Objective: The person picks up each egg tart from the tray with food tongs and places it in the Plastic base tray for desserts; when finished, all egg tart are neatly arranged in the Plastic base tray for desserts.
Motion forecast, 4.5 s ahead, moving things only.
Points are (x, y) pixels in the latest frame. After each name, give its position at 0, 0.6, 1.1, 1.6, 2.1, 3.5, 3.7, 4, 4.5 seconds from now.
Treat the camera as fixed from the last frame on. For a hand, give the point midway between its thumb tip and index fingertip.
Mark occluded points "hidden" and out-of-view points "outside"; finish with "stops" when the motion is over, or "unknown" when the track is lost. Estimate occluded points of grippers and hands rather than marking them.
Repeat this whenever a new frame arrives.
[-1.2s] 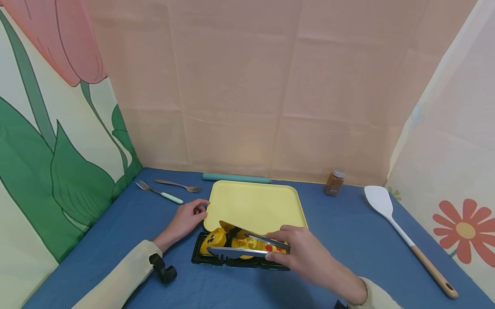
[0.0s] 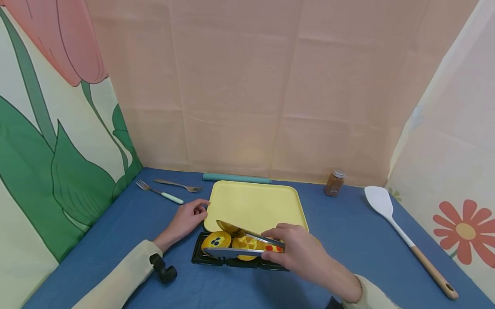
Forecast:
metal food tongs: (247, 244) (241, 244) (238, 242) (241, 246) (244, 246) (321, 226) (328, 223) (336, 218) (335, 215)
blueberry egg tart: (217, 244) (210, 243) (207, 240) (208, 244) stops
right hand: (258, 248) (252, 251) (250, 249) (252, 252) (255, 252) (326, 235) (335, 232) (344, 228) (343, 224)

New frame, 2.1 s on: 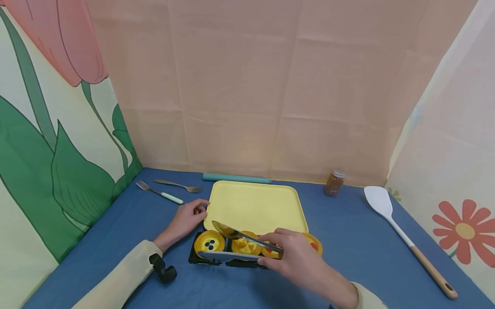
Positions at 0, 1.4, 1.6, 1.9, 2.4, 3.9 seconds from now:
metal food tongs: (244, 246) (320, 226) (328, 223) (336, 218) (335, 215) (334, 214)
right hand: (255, 252) (326, 235) (335, 232) (344, 228) (342, 224) (350, 232)

